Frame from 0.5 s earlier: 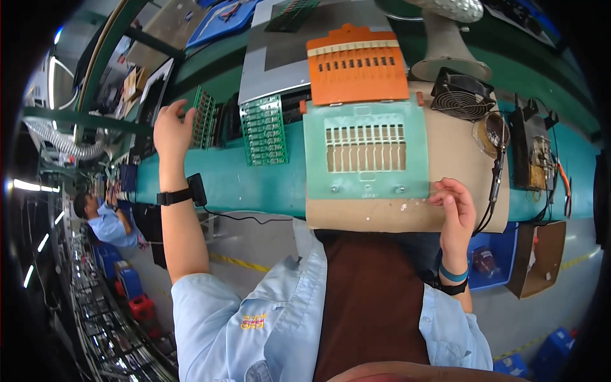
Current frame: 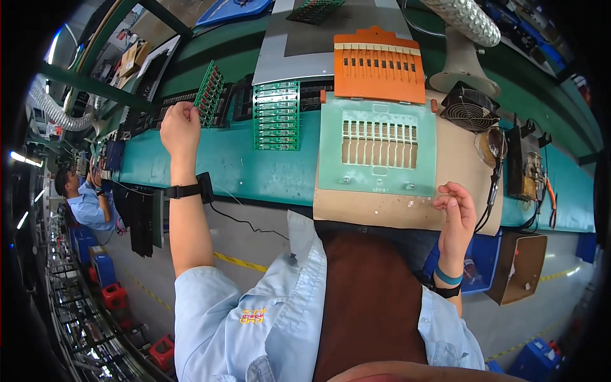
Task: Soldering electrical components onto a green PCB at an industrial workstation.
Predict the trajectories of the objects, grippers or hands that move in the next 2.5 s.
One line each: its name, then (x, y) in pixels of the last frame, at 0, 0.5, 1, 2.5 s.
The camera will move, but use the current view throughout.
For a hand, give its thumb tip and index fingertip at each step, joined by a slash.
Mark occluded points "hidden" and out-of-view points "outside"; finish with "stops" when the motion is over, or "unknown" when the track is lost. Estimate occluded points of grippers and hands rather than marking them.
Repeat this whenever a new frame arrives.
green PCB panel: (209, 93) (219, 84) (355, 148) (381, 142)
left hand: (194, 108)/(190, 107) (195, 116)/(194, 112) (295, 168)/(300, 170) (336, 173)/(347, 159)
right hand: (451, 198)/(449, 183) (436, 194)/(431, 180) (415, 179)/(401, 179) (420, 168)/(420, 173)

